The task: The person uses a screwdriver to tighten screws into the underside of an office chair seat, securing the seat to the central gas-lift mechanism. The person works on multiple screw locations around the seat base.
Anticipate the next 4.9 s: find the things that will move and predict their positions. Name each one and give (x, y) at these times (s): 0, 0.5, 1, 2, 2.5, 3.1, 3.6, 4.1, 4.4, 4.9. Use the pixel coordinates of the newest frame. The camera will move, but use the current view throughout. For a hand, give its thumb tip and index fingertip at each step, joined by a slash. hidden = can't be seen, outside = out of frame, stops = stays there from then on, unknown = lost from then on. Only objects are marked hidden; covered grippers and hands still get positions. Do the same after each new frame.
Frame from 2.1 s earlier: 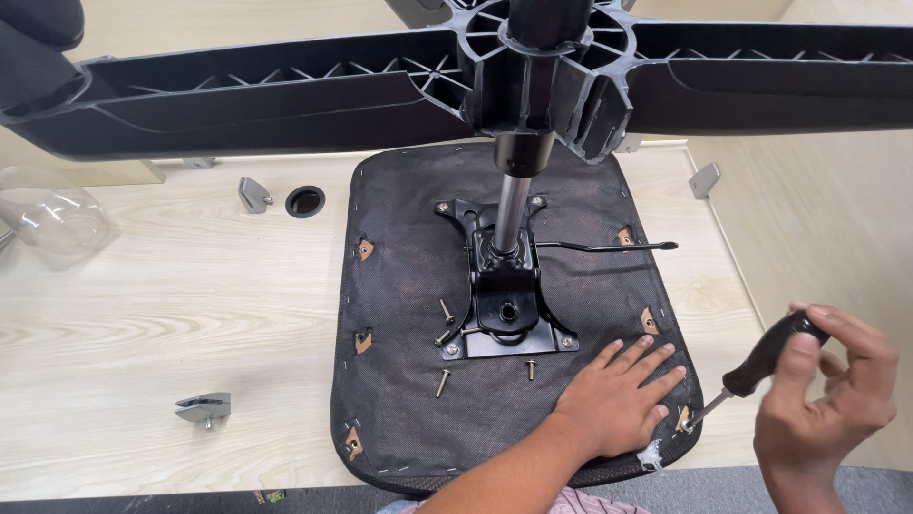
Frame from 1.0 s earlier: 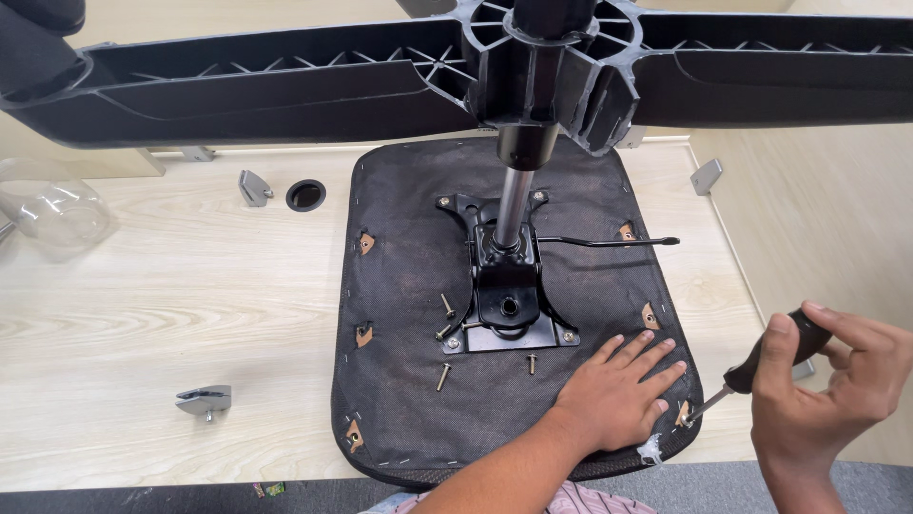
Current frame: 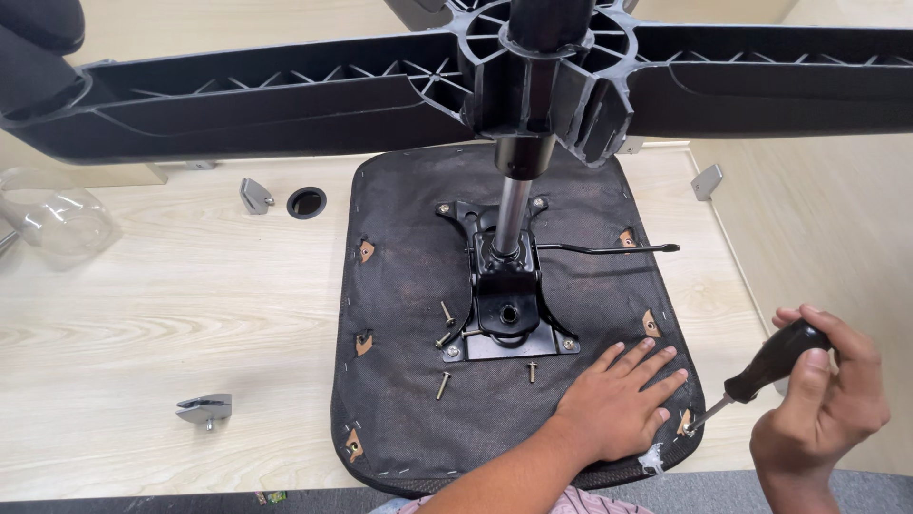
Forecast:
black-handled screwdriver: (758, 374) (756, 375) (757, 366) (747, 369) (763, 350) (629, 371) (620, 396) (651, 373) (676, 314) (690, 332)
metal screw: (532, 373) (532, 373) (532, 373) (532, 373) (532, 373) (529, 371) (545, 351) (590, 323) (644, 319) (652, 318)
left hand: (664, 415)/(683, 373) (664, 414)/(683, 373) (665, 413)/(684, 372) (663, 416)/(683, 374) (632, 397)/(648, 381) (533, 381)/(516, 369) (538, 365)/(531, 358) (549, 366)/(545, 344) (544, 365)/(547, 347) (540, 364)/(544, 352)
right hand: (813, 351)/(806, 319) (781, 332)/(814, 332) (813, 339)/(804, 323) (771, 323)/(794, 327) (795, 289)/(803, 281) (590, 307)/(598, 318) (547, 348)/(561, 358) (596, 318)/(599, 315) (646, 315)/(653, 316) (655, 313)/(665, 325)

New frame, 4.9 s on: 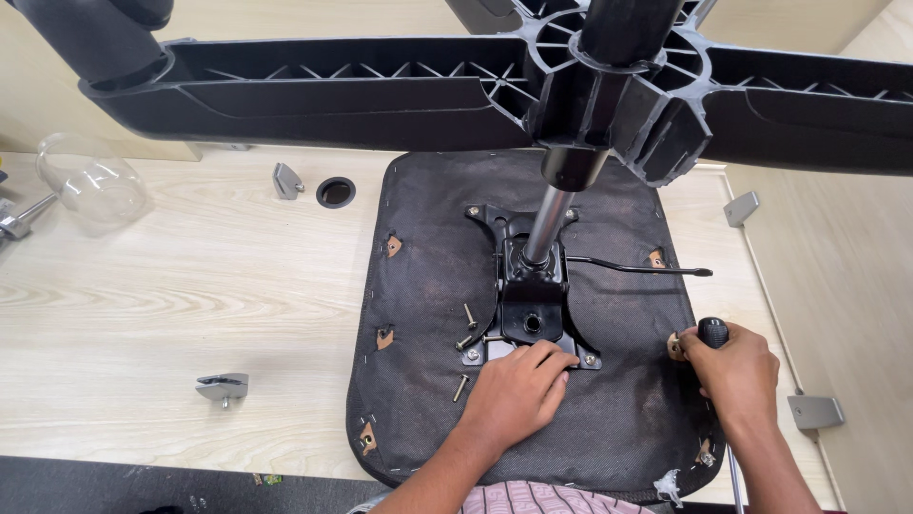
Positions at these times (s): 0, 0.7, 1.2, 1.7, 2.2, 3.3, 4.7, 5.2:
black-handled screwdriver: (718, 357) (731, 385) (730, 387) (732, 388) (722, 354) (719, 346) stops
right hand: (684, 335)/(691, 347) (696, 342)/(699, 345) (696, 343)/(702, 343) (689, 345)/(697, 348) (685, 348)/(695, 350) (685, 343)/(696, 353) (681, 341)/(694, 355) (674, 351)/(690, 338)

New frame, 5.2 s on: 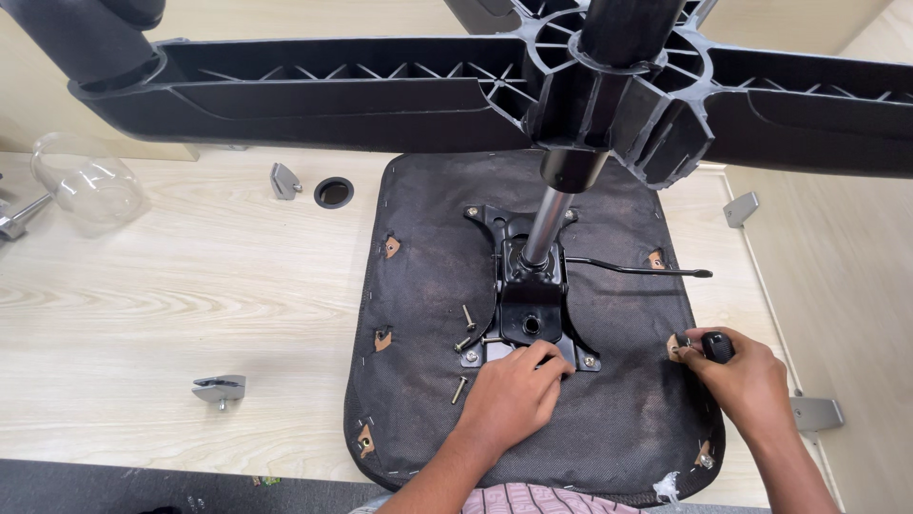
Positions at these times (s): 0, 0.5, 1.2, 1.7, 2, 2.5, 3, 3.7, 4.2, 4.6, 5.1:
black-handled screwdriver: (718, 350) (703, 348) (734, 392) (735, 402) (739, 404) (735, 405) (742, 409) (738, 408) (721, 359) (711, 364) (719, 358)
right hand: (675, 353)/(690, 339) (665, 346)/(686, 358) (679, 344)/(680, 353) (679, 348)/(677, 351) (681, 349)/(681, 354) (682, 347)/(682, 352) (687, 351)/(683, 355) (686, 349)/(689, 357) (677, 349)/(685, 352) (670, 356)/(679, 348) (685, 349)/(692, 347)

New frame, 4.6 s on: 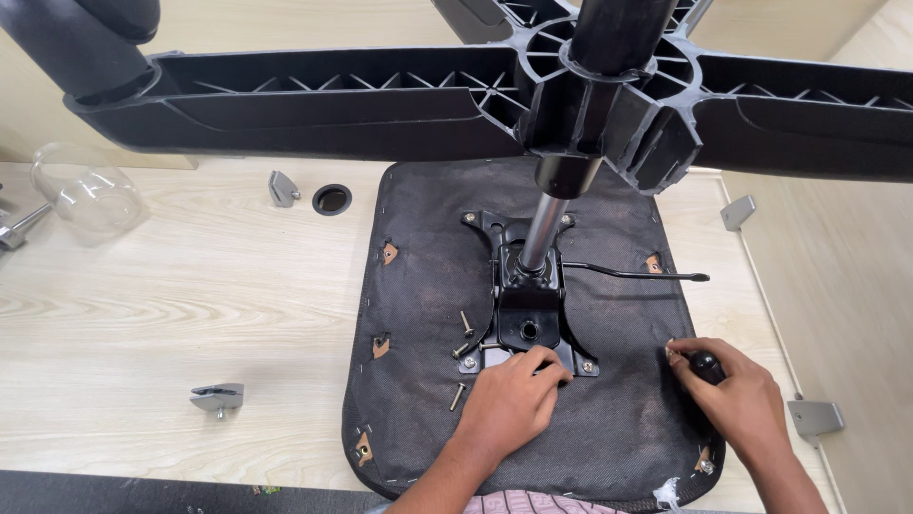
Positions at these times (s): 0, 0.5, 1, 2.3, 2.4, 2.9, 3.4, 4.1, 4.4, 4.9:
black-handled screwdriver: (708, 368) (716, 362) (716, 363) (705, 365) (705, 360) (701, 363) (702, 364) (763, 386) (758, 355) (738, 348)
right hand: (667, 361)/(676, 352) (682, 353)/(689, 351) (682, 355)/(687, 352) (662, 356)/(683, 356) (662, 353)/(685, 368) (661, 356)/(679, 356) (665, 357)/(678, 349) (734, 317)/(746, 341) (770, 307)/(788, 283) (716, 317)/(755, 310)

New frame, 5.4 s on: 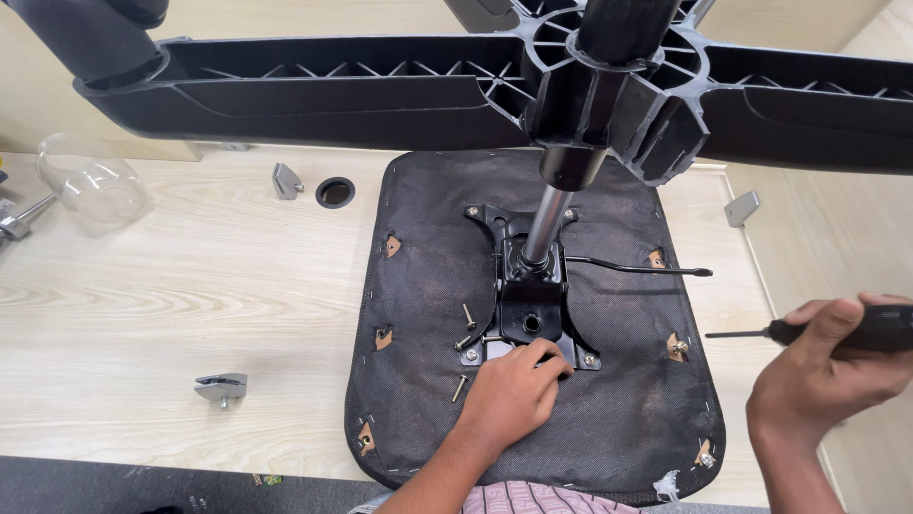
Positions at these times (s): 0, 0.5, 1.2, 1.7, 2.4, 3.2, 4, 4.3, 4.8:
black-handled screwdriver: (806, 331) (794, 327) (765, 329) (789, 326) (796, 327) (787, 329) (755, 337) (758, 350) (763, 352)
left hand: (556, 380)/(563, 374) (555, 379)/(562, 373) (554, 378)/(561, 372) (555, 377)/(562, 373) (556, 378)/(562, 372) (557, 379)/(563, 373) (556, 378)/(562, 372) (557, 379)/(564, 373) (689, 358)/(683, 314)
right hand: (827, 320)/(845, 313) (800, 313)/(822, 315) (765, 299)/(788, 313) (793, 305)/(816, 313) (803, 308)/(823, 314) (793, 306)/(814, 317) (735, 317)/(772, 322) (737, 327)/(777, 339) (751, 329)/(782, 338)

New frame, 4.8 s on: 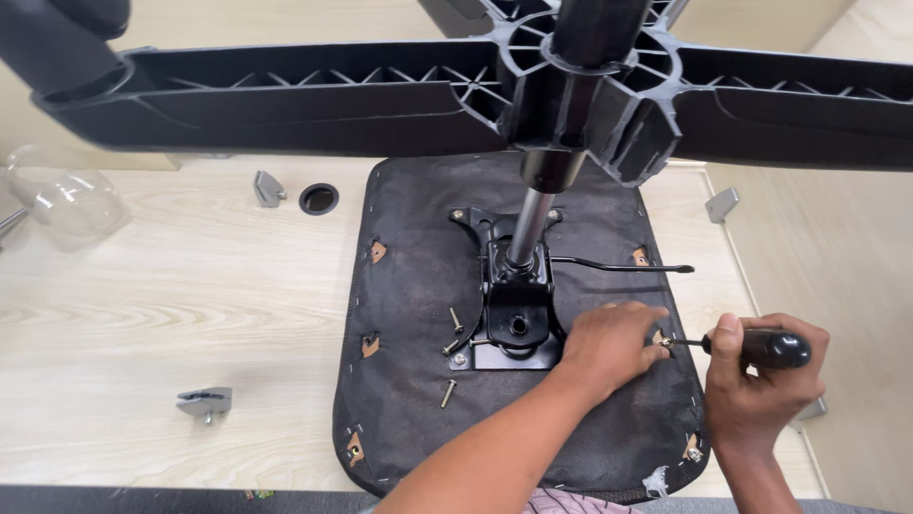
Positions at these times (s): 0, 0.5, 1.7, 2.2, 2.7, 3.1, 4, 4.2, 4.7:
black-handled screwdriver: (742, 346) (751, 342) (740, 306) (735, 304) (734, 304) (724, 301) stops
left hand: (671, 354)/(664, 310) (668, 344)/(667, 345) (666, 345)/(665, 344) (664, 342)/(662, 343) (605, 361)/(612, 334) (575, 381)/(576, 340) stops
right hand: (730, 324)/(759, 332) (739, 320)/(766, 327) (740, 278)/(785, 288) (763, 289)/(797, 269) (784, 286)/(792, 250) (761, 285)/(780, 252) (769, 271)/(782, 251) (761, 277)/(775, 255) (757, 267)/(764, 246)

